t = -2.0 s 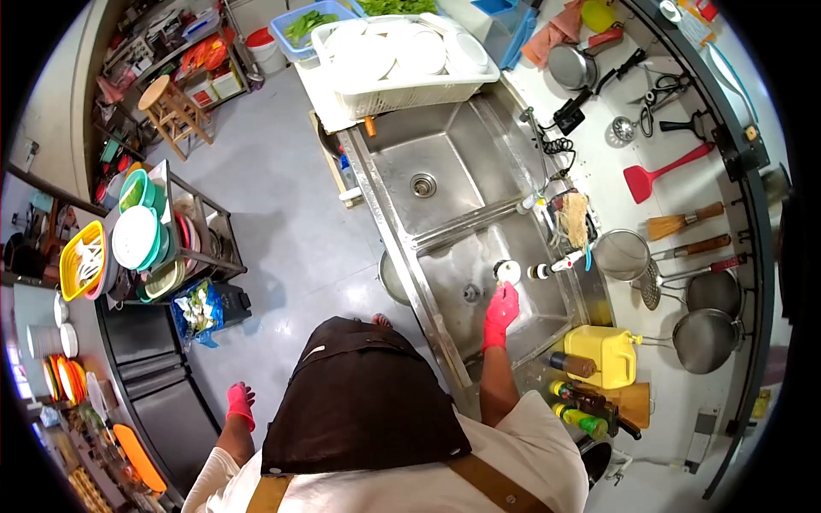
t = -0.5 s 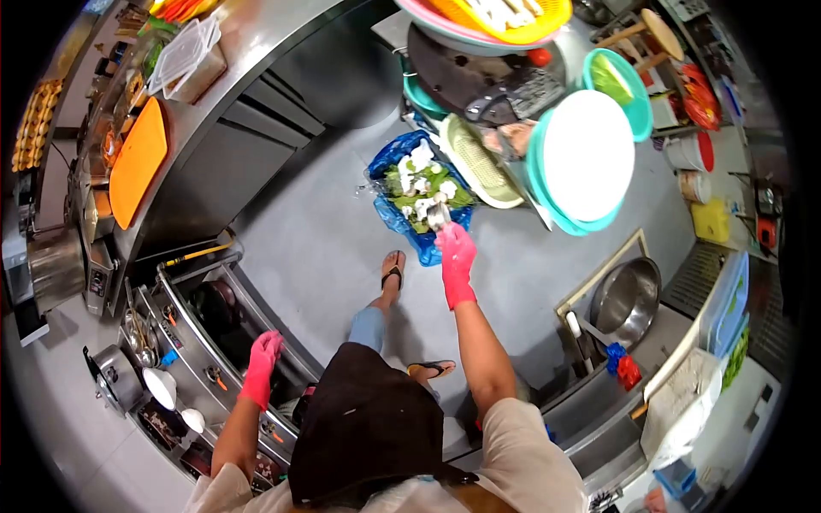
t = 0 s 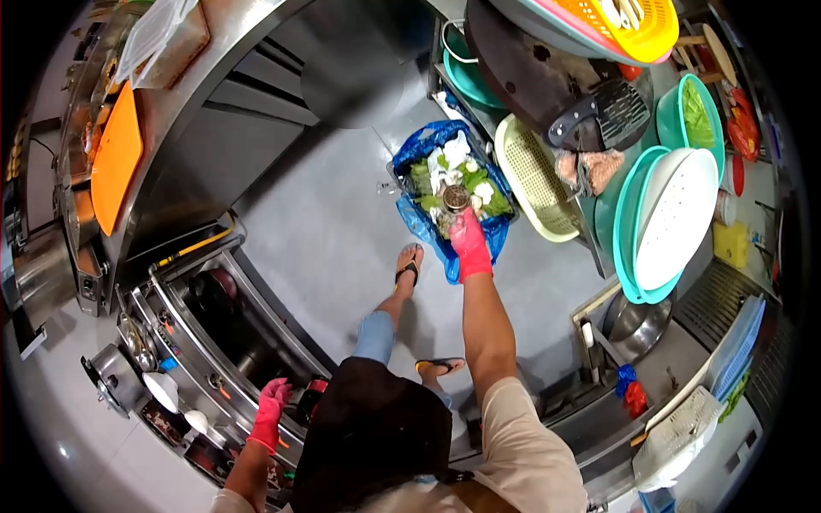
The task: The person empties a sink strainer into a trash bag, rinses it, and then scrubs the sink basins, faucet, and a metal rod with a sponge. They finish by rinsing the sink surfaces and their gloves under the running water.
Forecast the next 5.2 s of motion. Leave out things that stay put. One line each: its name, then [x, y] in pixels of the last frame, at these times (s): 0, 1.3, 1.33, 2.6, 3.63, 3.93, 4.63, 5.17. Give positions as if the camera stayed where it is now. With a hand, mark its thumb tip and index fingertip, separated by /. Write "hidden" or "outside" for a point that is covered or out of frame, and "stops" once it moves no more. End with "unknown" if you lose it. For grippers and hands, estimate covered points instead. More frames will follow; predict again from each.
round metal sink strainer: [455, 198] [568, 381] [576, 403] [503, 500] hidden hidden hidden hidden
left hand: [281, 384]/[282, 378] [361, 355]/[362, 343] [382, 361]/[384, 348] outside [515, 482]/[510, 482] [514, 492]/[510, 492] [508, 491]/[509, 489] [510, 482]/[514, 479]
right hand: [469, 209]/[465, 210] [556, 398]/[559, 391] [563, 418]/[567, 413] [506, 504]/[504, 502] [511, 486]/[512, 485] [505, 495]/[508, 493] stops

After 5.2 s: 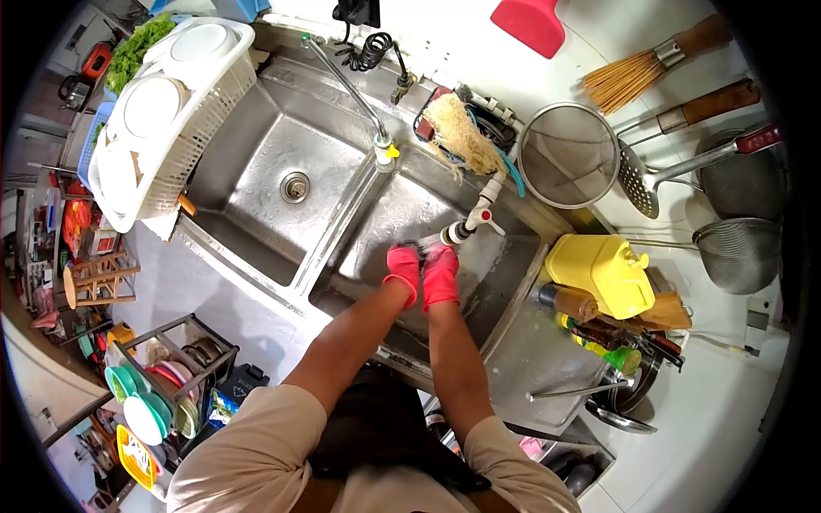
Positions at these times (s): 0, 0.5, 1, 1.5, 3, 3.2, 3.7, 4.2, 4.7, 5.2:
round metal sink strainer: hidden [412, 233] [418, 235] [426, 237] [405, 239] [407, 227] [405, 224] [406, 229] [380, 238] [372, 238]
left hand: [410, 246]/[407, 238] [412, 233]/[403, 229] [420, 239]/[422, 234] [427, 248]/[430, 240] [403, 236]/[404, 242] [405, 228]/[423, 232] [406, 226]/[432, 227] [404, 226]/[427, 228] [374, 236]/[390, 224] [369, 239]/[389, 233]
right hand: [445, 242]/[442, 241] [434, 231]/[437, 231] [467, 212]/[460, 201] [445, 234]/[442, 234] [436, 240]/[431, 237] [425, 237]/[425, 235] [444, 233]/[437, 231] [444, 242]/[436, 238] [391, 231]/[388, 231] [408, 232]/[398, 229]

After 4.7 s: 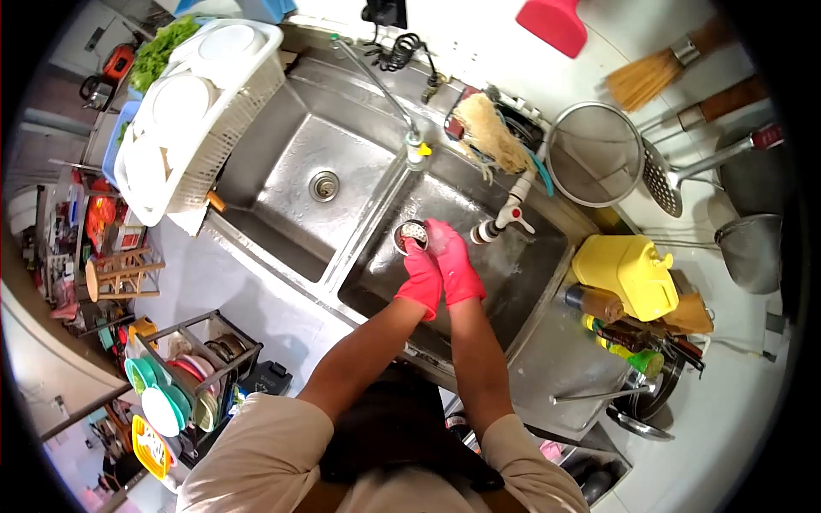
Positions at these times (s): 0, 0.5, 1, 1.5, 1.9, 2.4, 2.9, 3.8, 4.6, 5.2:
round metal sink strainer: [410, 236] [401, 236] [441, 232] [390, 286] [429, 234] [405, 241] [426, 227] [431, 255] [444, 255] [433, 228]
left hand: [405, 234]/[419, 223] [399, 237]/[419, 232] [439, 232]/[460, 229] [381, 289]/[394, 288] [426, 231]/[447, 230] [401, 240]/[420, 244] [421, 227]/[443, 234] [439, 252]/[454, 254] [451, 262]/[445, 264] [433, 228]/[449, 226]
right hand: [421, 230]/[418, 230] [438, 230]/[429, 227] [469, 236]/[454, 231] [400, 262]/[394, 267] [453, 239]/[447, 240] [432, 264]/[421, 261] [457, 244]/[452, 240] [485, 292]/[486, 290] [470, 278]/[461, 277] [460, 243]/[454, 243]

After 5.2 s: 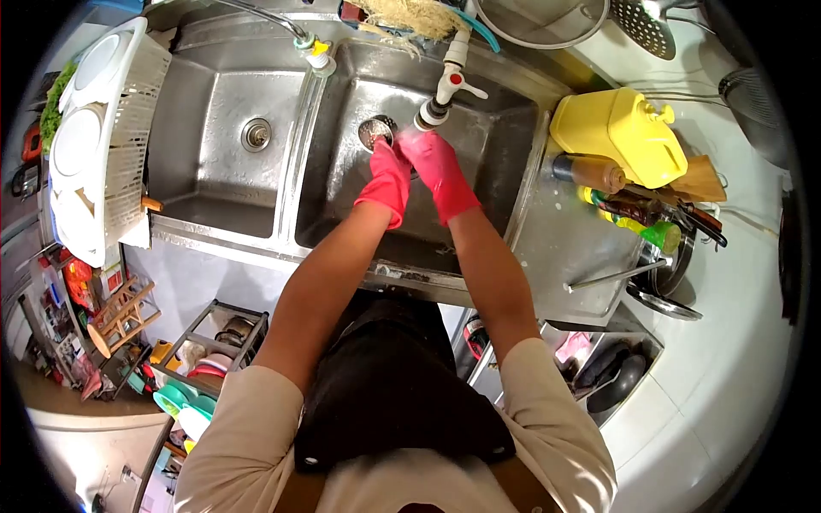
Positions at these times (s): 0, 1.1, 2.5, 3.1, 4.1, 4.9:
round metal sink strainer: [376, 132] [402, 168] hidden hidden hidden [347, 202]
beige loofah sponge: [410, 15] [410, 15] [410, 15] [410, 15] [361, 146] [467, 192]
teal brush with steel wool scourer: [478, 27] [478, 27] [478, 27] [478, 27] [395, 105] [374, 95]
left hand: [375, 132]/[393, 124] [396, 163]/[412, 168] [399, 148]/[404, 148] [404, 138]/[411, 140] [371, 150]/[383, 147] [347, 46]/[363, 45]
right hand: [407, 138]/[401, 140] [429, 180]/[421, 176] [415, 134]/[410, 136] [421, 143]/[419, 143] [370, 152]/[368, 141] [478, 194]/[483, 184]

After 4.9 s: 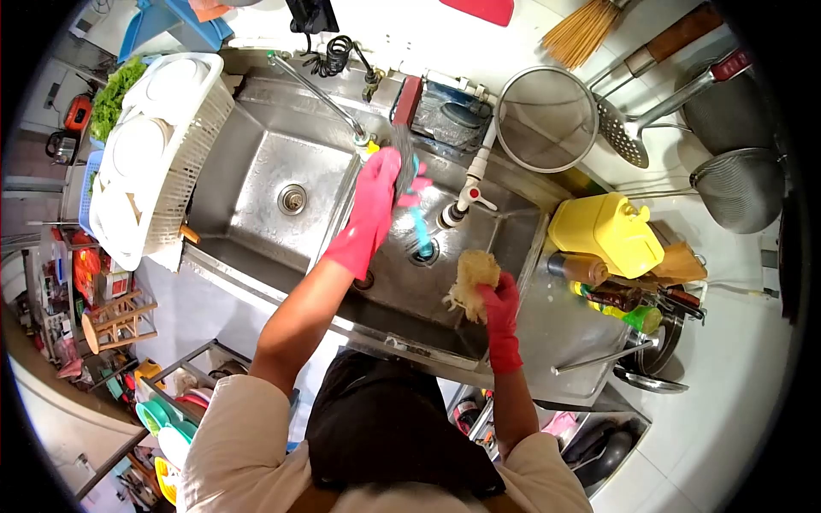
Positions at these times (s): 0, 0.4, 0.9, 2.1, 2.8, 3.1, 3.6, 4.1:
beige loofah sponge: [472, 282] [450, 285] [445, 281] hidden [420, 238] [454, 234] [494, 333] [589, 389]
teal brush with steel wool scourer: [412, 199] [447, 139] [480, 114] [470, 118] stops
left hand: [398, 157]/[409, 157] [422, 95]/[436, 97] [450, 85]/[468, 105] [428, 247]/[424, 242] [422, 220]/[431, 221] [396, 220]/[399, 231] [435, 294]/[432, 285] [577, 384]/[582, 374]
right hand: [481, 285]/[486, 277] [461, 292]/[467, 285] [459, 287]/[463, 280] [435, 220]/[433, 217] [433, 237]/[442, 233] [472, 245]/[485, 243] [519, 353]/[529, 349] [607, 394]/[612, 393]

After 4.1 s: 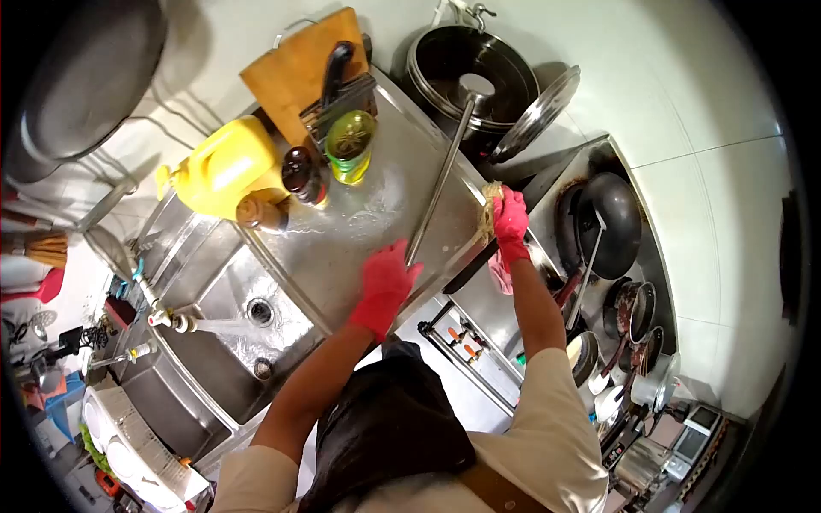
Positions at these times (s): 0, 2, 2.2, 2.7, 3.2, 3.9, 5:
beige loofah sponge: [490, 209] [313, 245] [291, 267] [260, 261] [314, 294] [334, 291] [245, 284]
long-handled metal ladle: [443, 176] [439, 158] [434, 159] [424, 164] [412, 180] stops
brown-topped seasoning bottle: [263, 212] [263, 212] [263, 212] [263, 212] [263, 212] [263, 224] [207, 345]
left hand: [413, 260]/[403, 248] [416, 221]/[401, 206] [398, 231]/[388, 218] [377, 235]/[369, 221] [239, 397]/[230, 386] [255, 269]/[225, 257] [211, 341]/[181, 340]
right hand: [496, 199]/[502, 189] [313, 255]/[314, 254] [300, 269]/[295, 269] [270, 264]/[264, 257] [311, 297]/[306, 292] [334, 299]/[338, 279] [245, 269]/[242, 254]

